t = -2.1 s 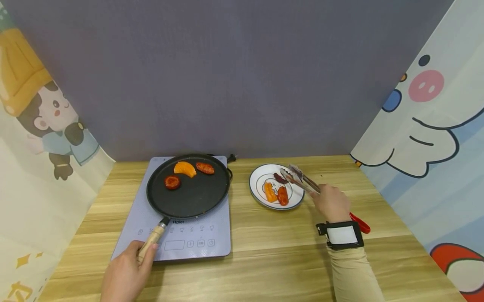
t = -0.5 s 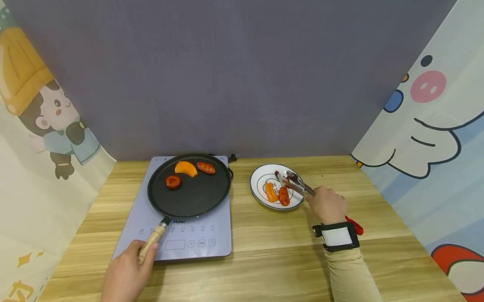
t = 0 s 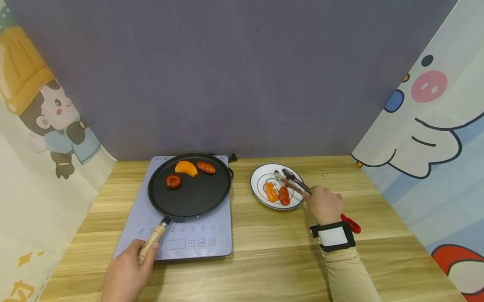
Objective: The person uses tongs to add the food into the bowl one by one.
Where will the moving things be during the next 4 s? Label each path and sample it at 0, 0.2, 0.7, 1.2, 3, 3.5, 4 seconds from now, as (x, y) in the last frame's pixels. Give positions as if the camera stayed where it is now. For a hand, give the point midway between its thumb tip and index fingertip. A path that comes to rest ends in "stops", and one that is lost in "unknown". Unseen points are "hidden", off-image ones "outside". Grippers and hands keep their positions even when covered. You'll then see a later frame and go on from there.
metal tongs with red handle: (302, 189) (301, 189) (300, 189) (299, 187) (280, 182) (266, 184) (254, 187)
dark purple food piece: (281, 177) (282, 176) (283, 173) (281, 169) (254, 160) (239, 161) (228, 167)
right hand: (310, 198) (310, 198) (307, 198) (306, 192) (287, 188) (273, 190) (261, 194)

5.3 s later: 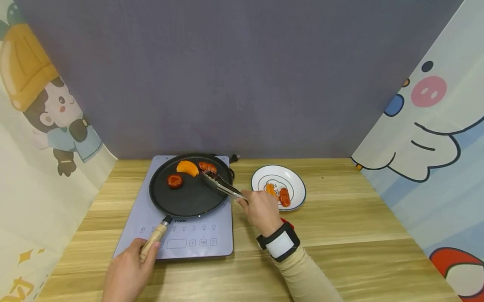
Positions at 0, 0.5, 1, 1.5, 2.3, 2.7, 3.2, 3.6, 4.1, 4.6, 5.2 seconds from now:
metal tongs with red handle: (235, 193) (233, 194) (233, 194) (233, 194) (239, 189) (239, 189) (253, 187) (267, 184) (283, 185) (292, 192) (295, 196)
right hand: (240, 199) (238, 198) (239, 199) (239, 200) (245, 193) (248, 193) (259, 192) (273, 188) (289, 190) (298, 203) (304, 201)

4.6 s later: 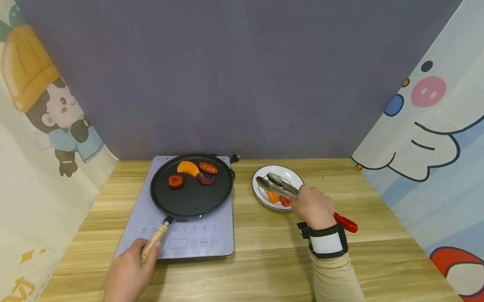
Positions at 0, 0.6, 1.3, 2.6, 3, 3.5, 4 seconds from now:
orange ridged meat strip: (273, 196) (273, 196) (272, 192) (270, 186) (269, 184) (269, 182) (269, 179)
right hand: (298, 202) (304, 201) (308, 204) (306, 200) (303, 199) (301, 199) (298, 197)

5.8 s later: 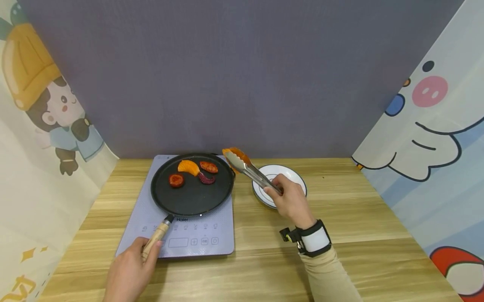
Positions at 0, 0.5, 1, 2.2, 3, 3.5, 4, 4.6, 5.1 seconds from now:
metal tongs with red handle: (262, 180) (244, 185) (231, 192) (216, 203) (207, 206) (209, 206) stops
orange ridged meat strip: (232, 159) (210, 168) (197, 179) (183, 197) (178, 196) stops
right hand: (270, 190) (255, 197) (242, 202) (223, 210) (212, 212) (216, 214) stops

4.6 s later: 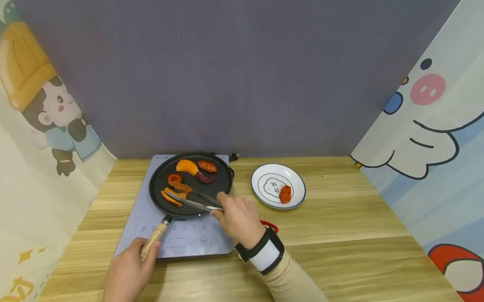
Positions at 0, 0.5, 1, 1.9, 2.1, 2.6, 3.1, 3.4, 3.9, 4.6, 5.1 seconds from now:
metal tongs with red handle: (210, 205) (211, 205) (213, 201) (220, 197) (222, 195) (225, 195) (229, 197) (237, 197) (251, 198) (266, 199) (283, 195)
right hand: (216, 213) (218, 213) (222, 210) (227, 206) (229, 204) (232, 202) (236, 207) (241, 204) (256, 204) (271, 203) (290, 201)

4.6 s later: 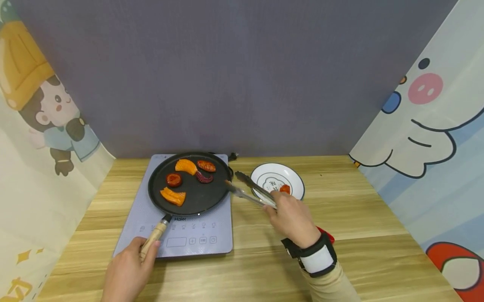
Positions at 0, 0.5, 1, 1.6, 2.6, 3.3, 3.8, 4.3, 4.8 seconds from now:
metal tongs with red handle: (265, 198) (282, 194) (297, 195) (306, 196) (306, 201) (303, 198) (301, 196) (299, 195) (296, 195)
red-brown chicken wing: (285, 190) (285, 190) (285, 190) (285, 190) (285, 193) (282, 186) (279, 183) (276, 180) (274, 179)
right hand: (270, 202) (289, 201) (304, 204) (314, 207) (314, 211) (309, 206) (308, 204) (307, 201) (303, 201)

